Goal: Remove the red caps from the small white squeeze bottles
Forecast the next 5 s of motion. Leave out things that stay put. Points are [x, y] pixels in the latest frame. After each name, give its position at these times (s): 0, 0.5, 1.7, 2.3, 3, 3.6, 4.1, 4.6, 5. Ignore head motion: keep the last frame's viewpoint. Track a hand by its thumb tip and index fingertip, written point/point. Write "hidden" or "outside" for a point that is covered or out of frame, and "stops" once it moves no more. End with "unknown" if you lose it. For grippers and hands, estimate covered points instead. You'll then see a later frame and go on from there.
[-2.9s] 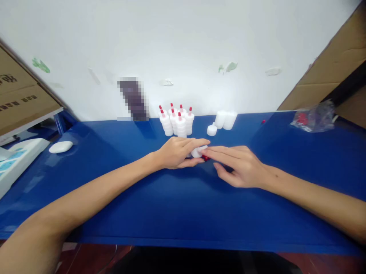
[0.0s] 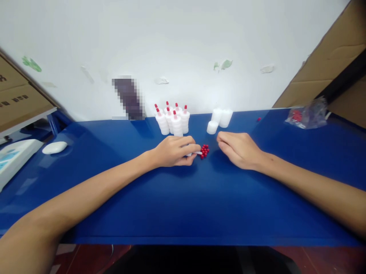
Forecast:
small white squeeze bottle: [189, 154] [189, 151] [188, 148] [188, 147] [187, 147] [187, 147] [187, 147] [187, 145] [189, 143]
left hand: [194, 153]/[199, 151] [194, 151]/[198, 148] [194, 150]/[197, 148] [194, 150]/[196, 148] [194, 150]/[195, 148] [194, 149]/[195, 148] [194, 149]/[195, 148] [195, 148]/[196, 145] [195, 150]/[202, 134]
right hand: [219, 143]/[222, 148] [214, 149]/[216, 149] [214, 151]/[215, 153] [215, 149]/[214, 150] [216, 143]/[214, 143] [216, 147]/[213, 147] [213, 149]/[229, 155] [214, 149]/[217, 155] [212, 156]/[194, 147]

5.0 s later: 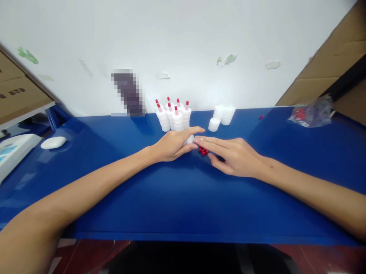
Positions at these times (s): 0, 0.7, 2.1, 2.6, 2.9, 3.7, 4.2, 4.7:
small red cap: hidden [194, 139] hidden [217, 142] [214, 141] [214, 136] [218, 134] hidden
left hand: [197, 147]/[203, 131] [190, 142]/[192, 145] [195, 146]/[200, 144] [195, 144]/[200, 140] [195, 143]/[200, 141] [195, 143]/[200, 142] stops
right hand: [213, 154]/[196, 143] [221, 133]/[214, 112] [220, 142]/[227, 146] [218, 145]/[221, 146] [215, 144]/[216, 147] [214, 138]/[211, 138] [220, 137]/[212, 134] [215, 138]/[211, 141]

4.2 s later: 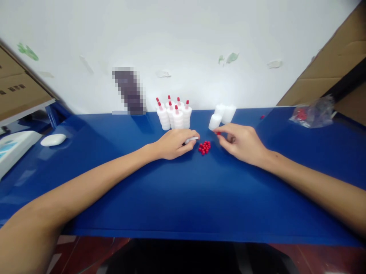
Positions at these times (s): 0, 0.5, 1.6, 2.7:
small red cap: [218, 133] hidden hidden [210, 144]
right hand: [220, 136]/[212, 133] [215, 137]/[211, 140] [216, 143]/[208, 139] [213, 144]/[209, 144]

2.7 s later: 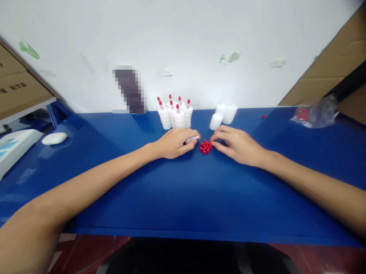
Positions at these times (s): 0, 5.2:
right hand: [214, 143]/[210, 144] [227, 153]/[223, 158]

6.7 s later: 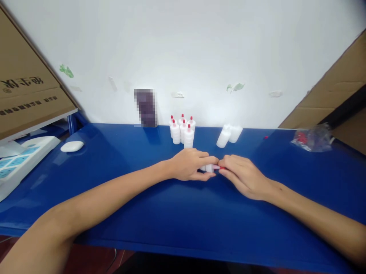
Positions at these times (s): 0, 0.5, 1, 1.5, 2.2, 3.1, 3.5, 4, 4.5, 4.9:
small white squeeze bottle: [208, 167] [203, 159] [204, 161] [203, 160] [200, 157] stops
white plastic bottle piece: hidden hidden hidden hidden [217, 153] [226, 145] [223, 144] [223, 144] [208, 142] [213, 144]
left hand: [215, 175]/[215, 165] [210, 168]/[212, 158] [210, 170]/[217, 158] [210, 169]/[211, 158] [209, 164]/[214, 142] [206, 160]/[206, 162] [206, 163]/[206, 160] [207, 161]/[209, 154] [207, 162]/[209, 156] [207, 163]/[209, 158]
right hand: [221, 169]/[221, 174] [228, 161]/[232, 166] [227, 165]/[227, 167] [229, 167]/[215, 161] [234, 161]/[221, 153] [229, 154]/[222, 142] [230, 153]/[224, 145] [229, 154]/[223, 145] [218, 153]/[211, 143] [223, 152]/[217, 144]

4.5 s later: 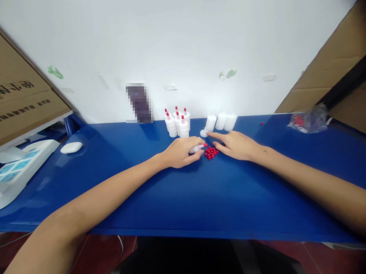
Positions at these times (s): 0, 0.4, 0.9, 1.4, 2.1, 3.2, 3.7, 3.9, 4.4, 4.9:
small white squeeze bottle: [197, 148] [196, 150] [200, 149] [199, 157] [196, 150] [196, 147] stops
white plastic bottle piece: [204, 133] [209, 134] [216, 132] stops
left hand: [204, 152]/[205, 147] [203, 153]/[206, 148] [205, 156]/[207, 147] [201, 157]/[202, 156] [203, 153]/[203, 151] [203, 153]/[207, 141] [203, 147]/[205, 137] [202, 148]/[205, 142] [203, 149]/[205, 144] [201, 149]/[206, 141]
right hand: [215, 143]/[208, 133] [220, 142]/[213, 134] [213, 145]/[216, 148] [212, 152]/[221, 161] [223, 148]/[220, 148] [214, 155]/[202, 147] [227, 133]/[220, 122] [223, 135]/[217, 124] [221, 137]/[216, 125] [221, 137]/[214, 126]

